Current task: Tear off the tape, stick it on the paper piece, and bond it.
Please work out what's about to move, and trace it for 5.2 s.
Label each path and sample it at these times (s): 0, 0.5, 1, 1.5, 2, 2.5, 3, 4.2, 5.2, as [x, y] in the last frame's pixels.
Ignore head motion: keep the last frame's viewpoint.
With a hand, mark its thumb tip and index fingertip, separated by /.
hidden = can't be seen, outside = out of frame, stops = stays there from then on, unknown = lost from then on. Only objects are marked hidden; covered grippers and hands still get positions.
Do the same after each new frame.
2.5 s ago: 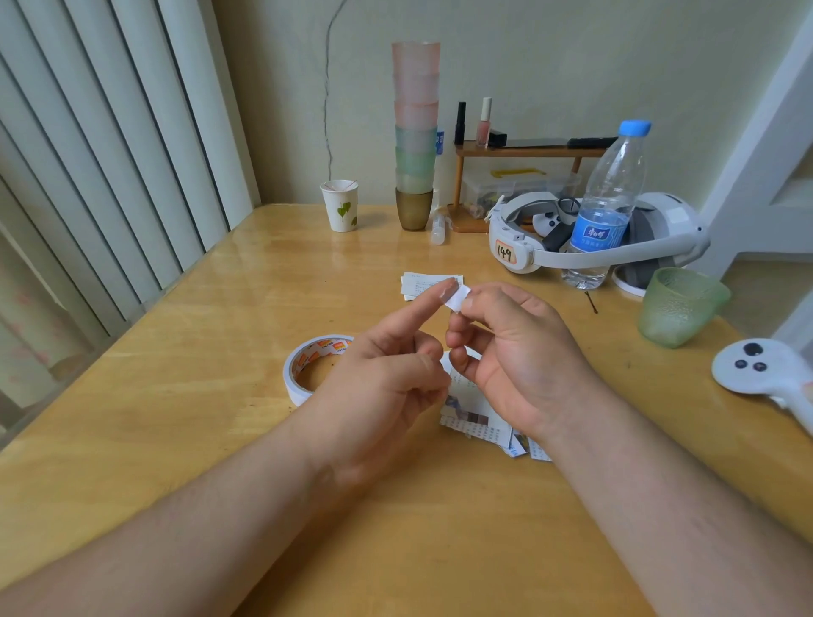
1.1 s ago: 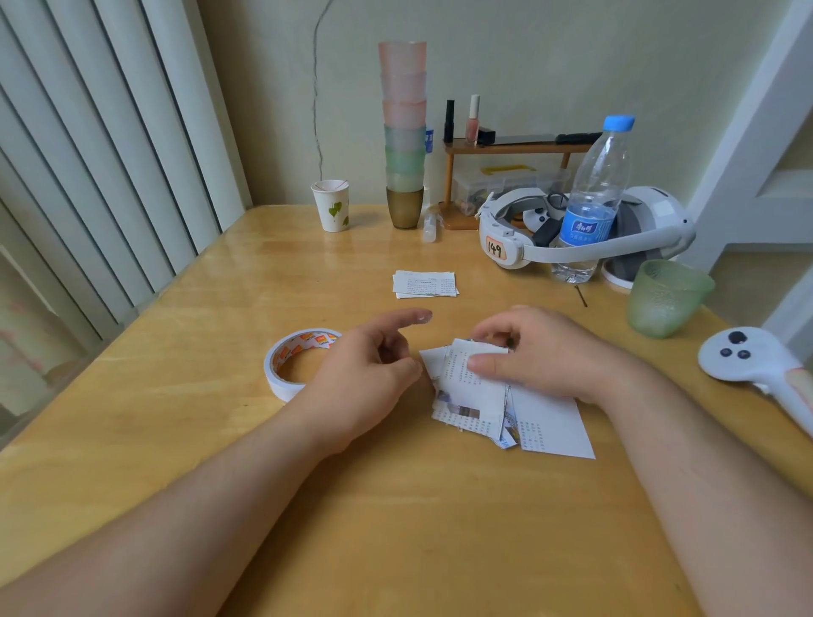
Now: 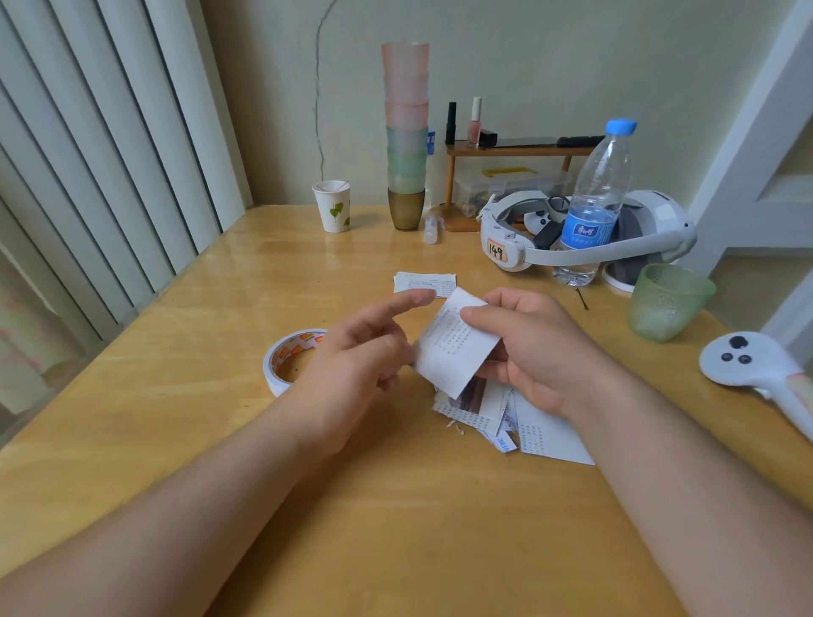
printed paper piece with blue corner: [455, 341] [455, 339] [469, 352] [470, 336] [464, 320] [463, 318] [455, 320] [458, 303] [419, 301]
left hand: [409, 357]/[439, 302] [438, 354]/[444, 309] [448, 403]/[450, 344] [443, 404]/[450, 316] [426, 383]/[440, 286] [436, 383]/[436, 270] [439, 382]/[430, 265] [394, 296]/[403, 303] [397, 329]/[398, 305]
right hand: [461, 315]/[466, 318] [458, 313]/[451, 314] [471, 331]/[455, 333] [476, 305]/[465, 305] [470, 292]/[455, 290] [462, 292]/[448, 294] [452, 301]/[433, 304] [476, 282]/[484, 287] [499, 296]/[492, 306]

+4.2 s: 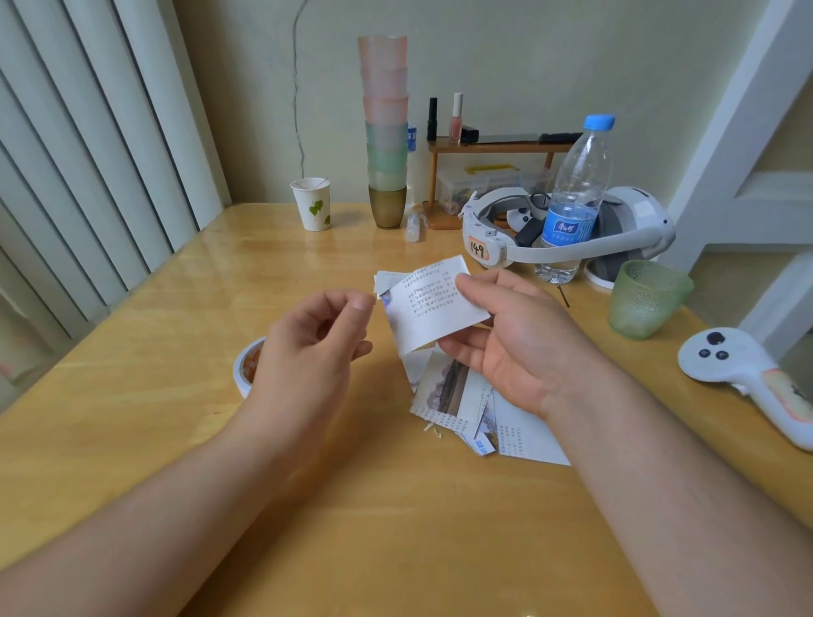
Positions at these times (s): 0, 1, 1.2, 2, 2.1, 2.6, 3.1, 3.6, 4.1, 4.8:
printed paper piece with blue corner: [433, 303] [394, 300] [395, 305] [397, 303] [394, 302] [399, 311] [401, 317] [399, 291] [405, 295] [416, 321]
paper piece with photo and text: [452, 387] [452, 387] [449, 387] [455, 376] [457, 350] [462, 280] [464, 249] [400, 339] [403, 338] [407, 331]
left hand: [367, 296]/[376, 303] [372, 330]/[373, 305] [373, 334]/[369, 302] [374, 338]/[374, 307] [373, 337]/[373, 307] [371, 341]/[368, 304] [369, 344]/[370, 307] [367, 314]/[379, 289] [376, 318]/[388, 294] [380, 322]/[393, 303]
right hand: [452, 281]/[460, 286] [477, 294]/[470, 305] [448, 360]/[458, 342] [456, 337]/[462, 342] [470, 314]/[473, 320] [514, 248]/[491, 271] [493, 271]/[492, 256] [443, 326]/[438, 310] [440, 311]/[446, 312] [446, 312]/[451, 316]

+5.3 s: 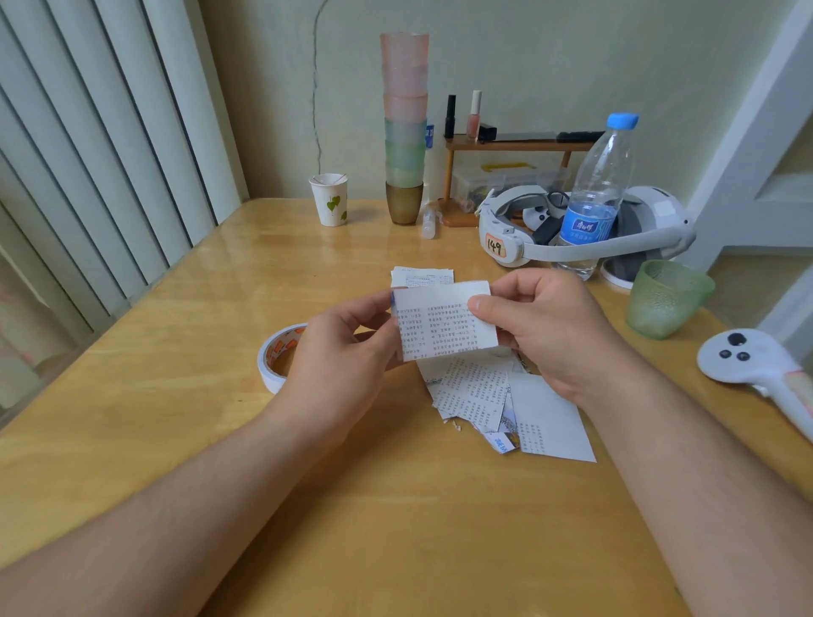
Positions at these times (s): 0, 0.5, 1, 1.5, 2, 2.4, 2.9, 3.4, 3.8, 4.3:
printed paper piece with blue corner: [441, 319] [445, 321] [445, 323] [445, 321] [424, 326] [422, 324] [419, 322] [433, 336] [432, 331] [434, 344]
paper piece with photo and text: [445, 321] [448, 321] [448, 323] [446, 322] [425, 326] [424, 324] [420, 322] [433, 337] [433, 332] [434, 345]
left hand: [403, 314]/[421, 295] [398, 319]/[430, 300] [408, 316]/[426, 295] [402, 315]/[422, 301] [421, 323]/[421, 309] [419, 329]/[423, 309] [416, 327]/[419, 312] [428, 340]/[425, 317] [429, 332]/[440, 322] [430, 340]/[434, 342]
right hand: [469, 302]/[475, 308] [469, 303]/[477, 309] [472, 303]/[479, 310] [471, 303]/[481, 311] [448, 308]/[464, 317] [448, 307]/[460, 312] [451, 296]/[466, 282] [441, 335]/[429, 327] [437, 327]/[431, 325] [442, 344]/[456, 355]

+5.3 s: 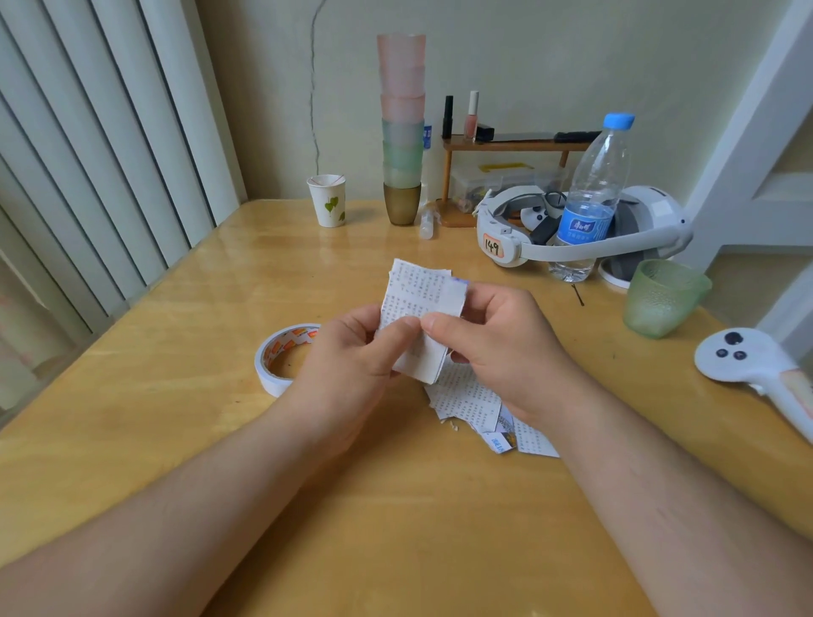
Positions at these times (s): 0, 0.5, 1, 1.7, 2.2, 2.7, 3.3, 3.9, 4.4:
printed paper piece with blue corner: [422, 321] [421, 328] [433, 352] [428, 337] [423, 331] [430, 326] [441, 340] [433, 326] [433, 308]
paper piece with photo and text: [422, 321] [422, 328] [433, 352] [428, 338] [423, 332] [430, 326] [441, 340] [433, 326] [434, 307]
left hand: [415, 321]/[434, 320] [425, 330]/[426, 335] [430, 354]/[420, 364] [425, 335]/[439, 327] [422, 330]/[425, 314] [418, 328]/[431, 319] [435, 335]/[444, 329] [420, 324]/[436, 316] [418, 322]/[425, 319]
right hand: [425, 320]/[417, 306] [434, 330]/[432, 289] [435, 354]/[436, 357] [431, 333]/[426, 328] [435, 320]/[424, 319] [439, 318]/[429, 314] [430, 322]/[441, 333] [433, 324]/[423, 311] [448, 316]/[449, 317]

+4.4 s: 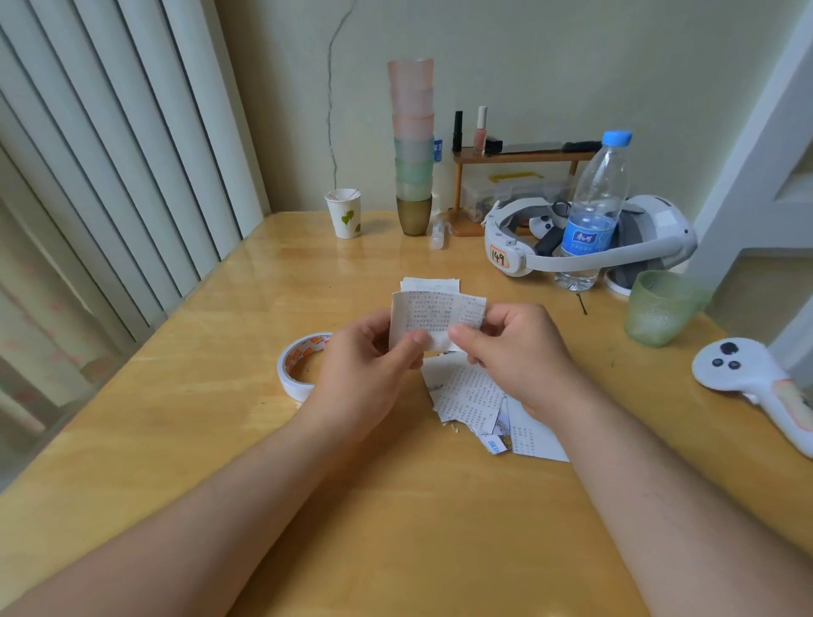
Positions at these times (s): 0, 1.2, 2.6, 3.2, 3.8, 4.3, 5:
white double-sided tape roll: [305, 365] [305, 365] [364, 343] [372, 322] [373, 329] [356, 335] [355, 353]
printed paper piece with blue corner: [436, 321] [430, 290] hidden hidden hidden hidden hidden
paper piece with photo and text: [436, 321] [427, 274] [386, 303] stops
left hand: [422, 333]/[428, 331] [414, 292]/[391, 275] [363, 373]/[371, 356] [392, 361]/[390, 342] [390, 358]/[383, 339] [380, 349]/[382, 329] [397, 343]/[390, 335]
right hand: [450, 327]/[451, 328] [454, 283]/[457, 281] [421, 325]/[401, 314] [401, 336]/[402, 305] [407, 339]/[410, 341] [406, 345]/[398, 319] [406, 342]/[395, 341]

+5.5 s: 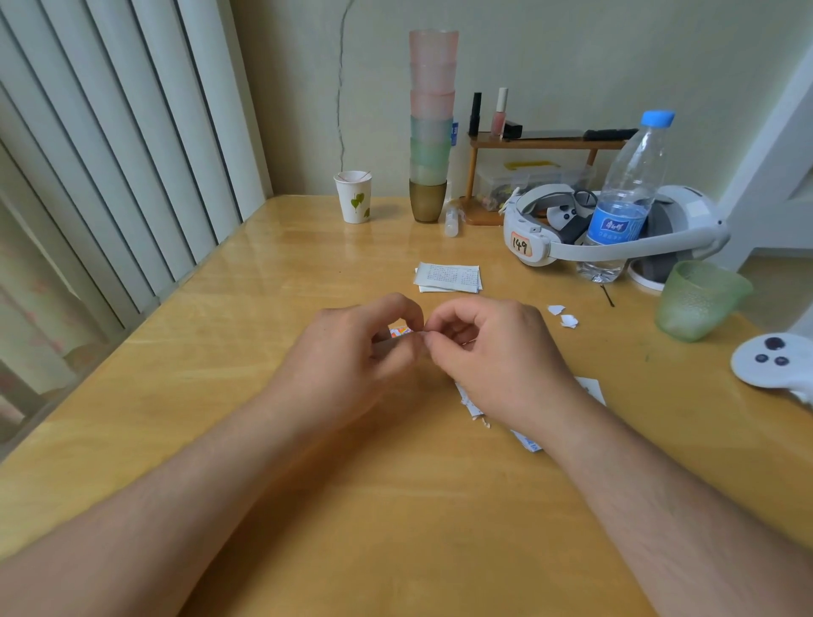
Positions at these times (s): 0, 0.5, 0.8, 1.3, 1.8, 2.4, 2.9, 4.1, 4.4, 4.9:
white double-sided tape roll: [399, 333] [395, 338] [413, 353] [403, 342] [377, 309] [333, 351] stops
small white tape piece: hidden hidden hidden [415, 313] [421, 328] [444, 280] [432, 283] [459, 303] [458, 309] [456, 296]
left hand: [419, 339]/[417, 335] [410, 332]/[408, 335] [423, 324]/[415, 336] [407, 295]/[403, 311] [369, 289]/[373, 293] [396, 296]/[414, 294] [414, 297]/[429, 300] [416, 261]/[471, 316] [399, 261]/[471, 314] [419, 269]/[489, 292]
right hand: [428, 335]/[428, 341] [423, 327]/[421, 334] [429, 320]/[425, 326] [430, 312]/[425, 314] [435, 326]/[430, 328] [477, 279]/[445, 288] [466, 290]/[429, 285] [457, 303]/[460, 308] [469, 298]/[452, 311] [462, 295]/[477, 301]

